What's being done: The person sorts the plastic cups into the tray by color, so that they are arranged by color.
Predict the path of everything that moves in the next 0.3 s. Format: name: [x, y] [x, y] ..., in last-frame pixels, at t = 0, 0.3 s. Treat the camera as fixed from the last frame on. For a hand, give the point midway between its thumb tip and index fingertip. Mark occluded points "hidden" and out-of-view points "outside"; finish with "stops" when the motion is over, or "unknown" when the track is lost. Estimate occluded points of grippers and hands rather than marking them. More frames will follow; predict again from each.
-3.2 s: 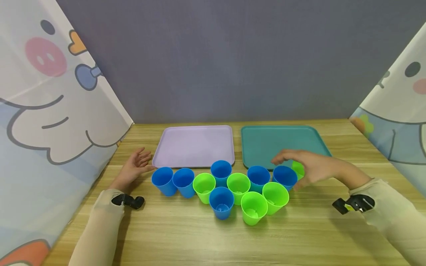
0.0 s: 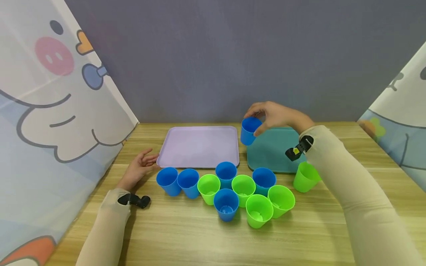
blue plastic cup: [250, 131] [241, 127]
right hand: [250, 126] [241, 123]

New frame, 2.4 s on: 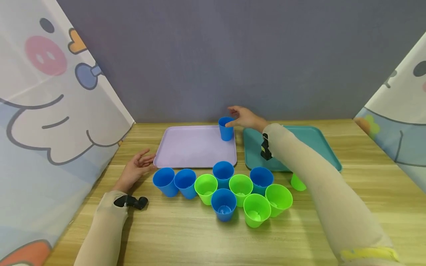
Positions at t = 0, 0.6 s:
right hand: [227, 116] [235, 117]

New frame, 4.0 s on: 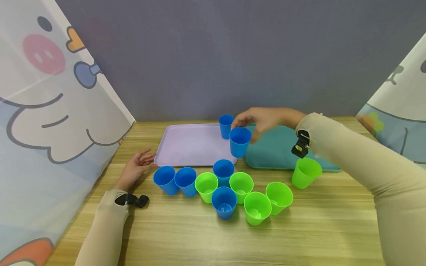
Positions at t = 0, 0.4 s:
blue plastic cup: [240, 142] [229, 137]
right hand: [241, 138] [230, 133]

